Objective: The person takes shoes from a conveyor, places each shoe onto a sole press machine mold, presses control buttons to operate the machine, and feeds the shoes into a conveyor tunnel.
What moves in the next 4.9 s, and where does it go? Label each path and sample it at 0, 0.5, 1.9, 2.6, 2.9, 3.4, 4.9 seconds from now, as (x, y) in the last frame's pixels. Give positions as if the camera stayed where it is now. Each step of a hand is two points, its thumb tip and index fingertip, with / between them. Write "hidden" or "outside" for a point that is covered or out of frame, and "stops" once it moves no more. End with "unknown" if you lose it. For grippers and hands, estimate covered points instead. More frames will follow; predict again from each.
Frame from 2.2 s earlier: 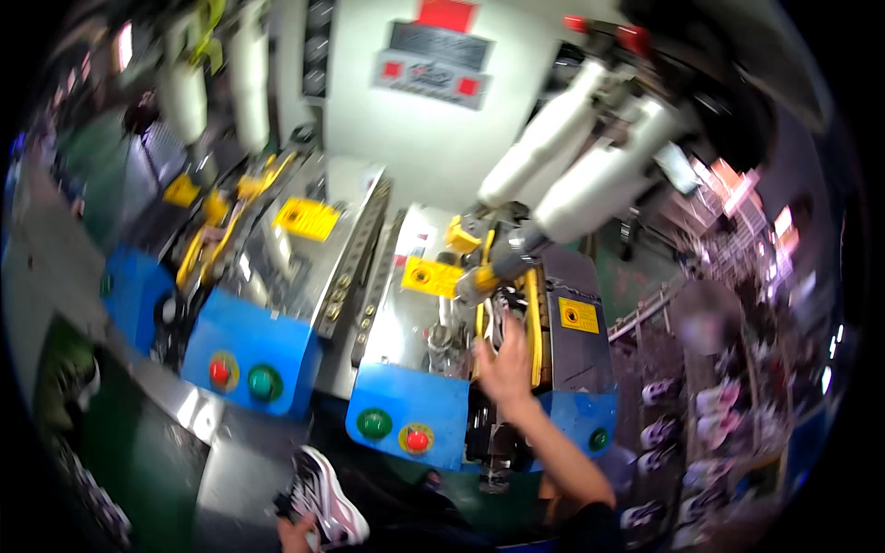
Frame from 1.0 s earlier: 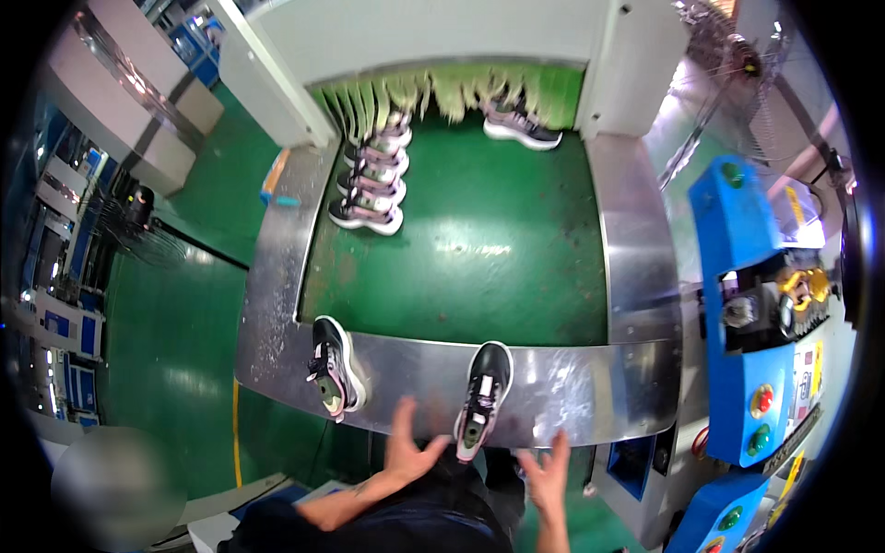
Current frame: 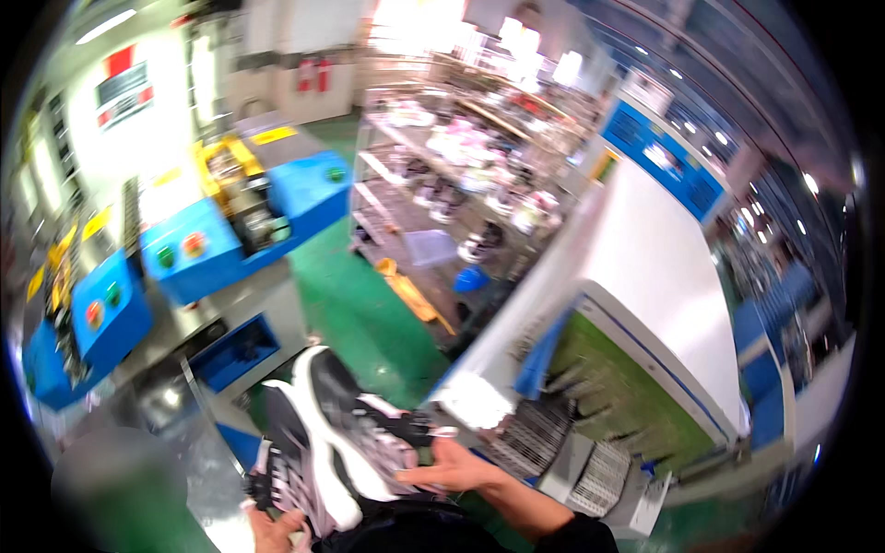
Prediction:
black and pink sneaker: (357, 426) (625, 440) hidden hidden hidden hidden hidden
black and pink sneaker: (293, 467) (558, 393) hidden hidden hidden hidden hidden
black and pink sneaker: hidden hidden hidden hidden (83, 270) (83, 270) (103, 422)
black and pink sneaker: hidden hidden hidden hidden (124, 482) (99, 314) (62, 269)
left hand: (301, 519)/(276, 496) (580, 410)/(571, 381) outside unknown
right hand: (402, 488)/(393, 445) (619, 452)/(634, 449) unknown

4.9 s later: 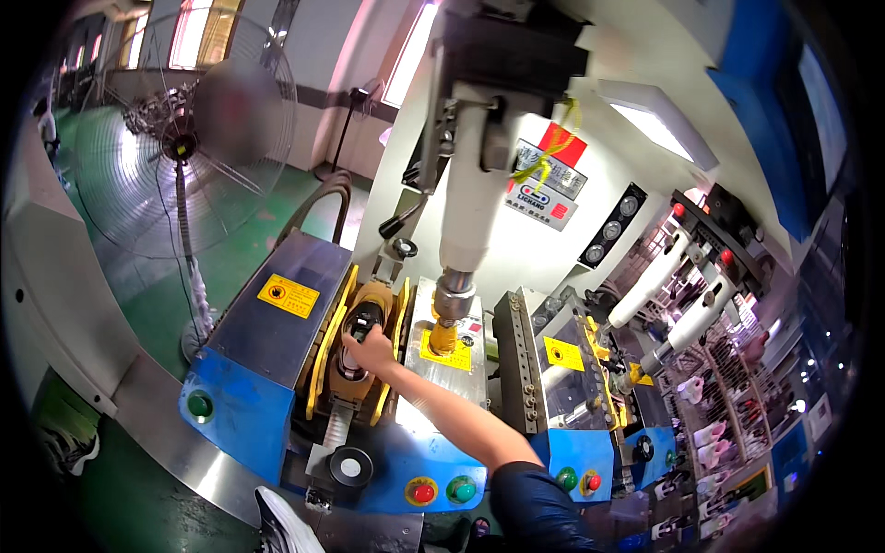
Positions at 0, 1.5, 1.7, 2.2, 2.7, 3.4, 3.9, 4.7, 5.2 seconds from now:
black and pink sneaker: (661, 419) (661, 419) (661, 419) (661, 419) (661, 419) (587, 391) (634, 474) (557, 517) (537, 539)
black and pink sneaker: hidden hidden hidden outside outside (619, 475) (607, 403) (577, 385) (584, 392)

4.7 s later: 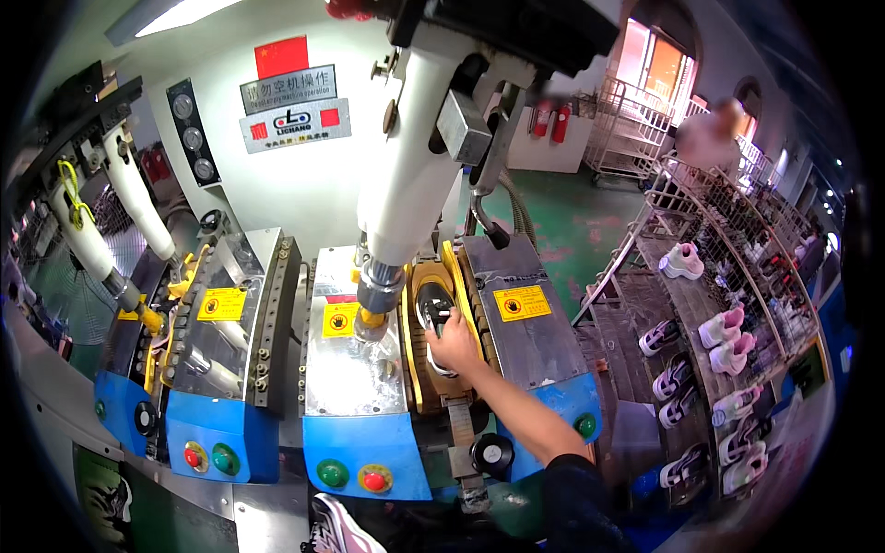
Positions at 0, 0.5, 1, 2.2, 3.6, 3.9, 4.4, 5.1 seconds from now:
black and pink sneaker: (339, 529) (315, 543) outside outside hidden hidden hidden hidden
black and pink sneaker: (438, 326) (444, 362) stops
black and pink sneaker: (124, 509) (124, 509) (124, 509) (124, 509) (124, 509) (124, 509) (124, 509) outside
left hand: outside/(337, 550) outside outside unknown
right hand: (434, 330)/(455, 311) (476, 370)/(484, 367) (312, 470)/(308, 444) outside unknown

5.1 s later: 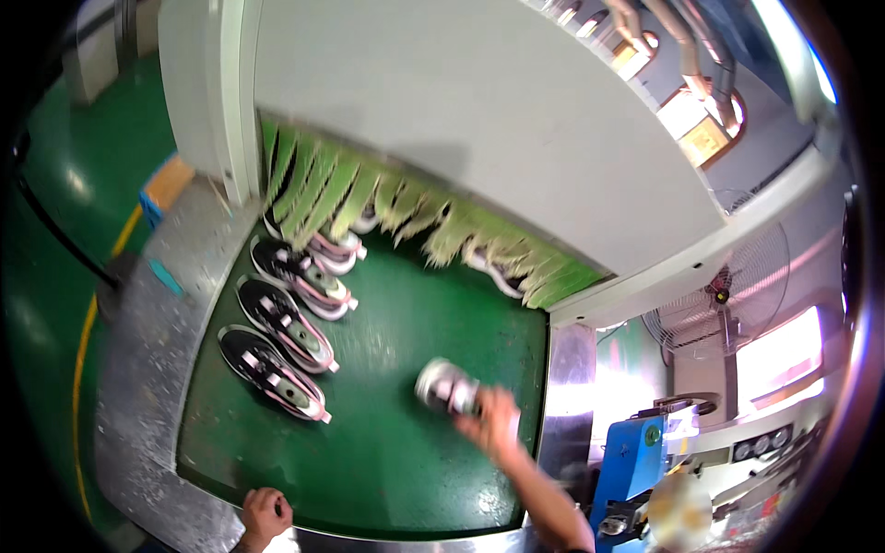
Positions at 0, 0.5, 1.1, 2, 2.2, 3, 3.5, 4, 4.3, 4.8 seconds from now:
black and pink sneaker: hidden (648, 471) (648, 471) (638, 448) (558, 434) (578, 510) outside outside (285, 552) outside
black and pink sneaker: (463, 394) outside outside (684, 495) (678, 475) (677, 487) stops
black and pink sneaker: (274, 372) (274, 372) (274, 372) (274, 372) (274, 372) (274, 372) (274, 372) (274, 372) (274, 372) (324, 496)
left hand: (281, 500)/(280, 498) outside outside/(652, 539) (678, 453)/(668, 440) (585, 472)/(582, 448) (604, 535)/(599, 525) outside outside outside outside
right hand: (457, 417)/(477, 395) outside outside (687, 505)/(681, 504) (678, 471)/(680, 481) (657, 538)/(676, 527) outside outside outside/(439, 530) (341, 524)/(371, 521)

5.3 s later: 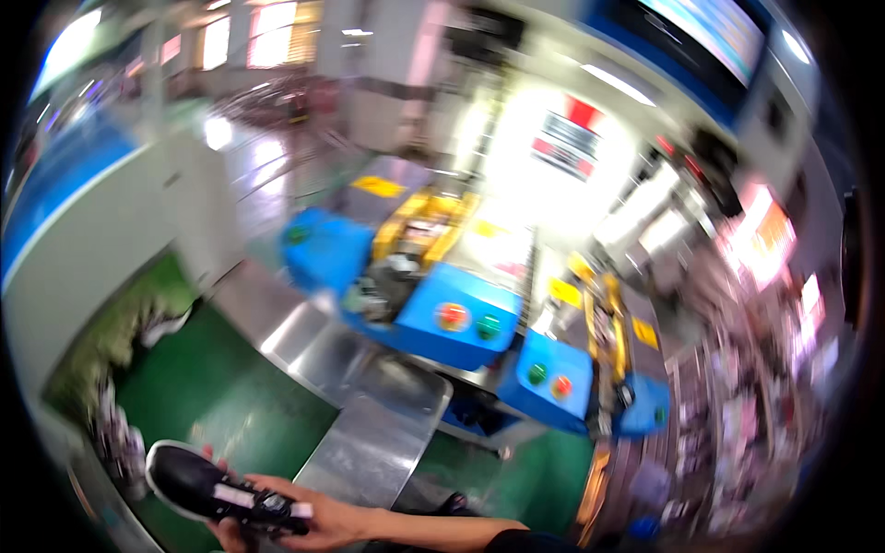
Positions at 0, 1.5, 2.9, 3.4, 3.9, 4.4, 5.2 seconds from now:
black and pink sneaker: hidden hidden hidden outside outside (248, 490) hidden
black and pink sneaker: hidden (611, 348) (486, 388) (424, 507) (330, 499) (306, 470) hidden
black and pink sneaker: (221, 491) (639, 335) (633, 307) stops
left hand: (255, 518)/(225, 474) (596, 374)/(576, 360) (452, 424)/(439, 423) (420, 522)/(385, 522) outside (246, 513)/(246, 509) unknown
right hand: (291, 534)/(265, 489) (641, 341)/(632, 343) (518, 340)/(520, 319) (492, 467)/(484, 466) (350, 530)/(348, 497) (314, 492)/(324, 462) unknown

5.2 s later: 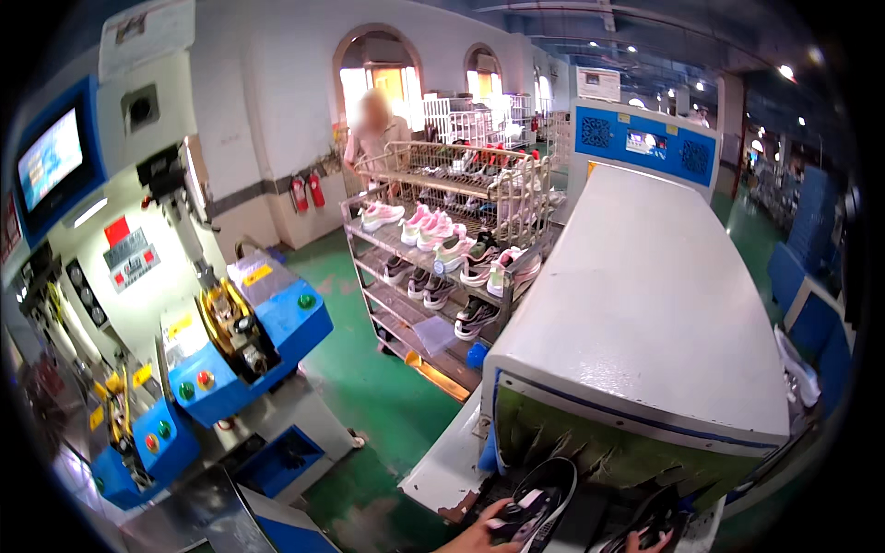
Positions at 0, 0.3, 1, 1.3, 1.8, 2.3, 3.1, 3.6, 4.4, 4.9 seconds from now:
black and pink sneaker: (140, 409) (140, 409) (140, 409) (140, 409) (140, 409) (140, 409) (140, 409) (119, 397) outside (170, 531)
black and pink sneaker: hidden hidden hidden hidden hidden outside (181, 472) (139, 431) (128, 400) (127, 402)
left hand: (521, 542)/(518, 500) (538, 523)/(540, 498) outside unknown

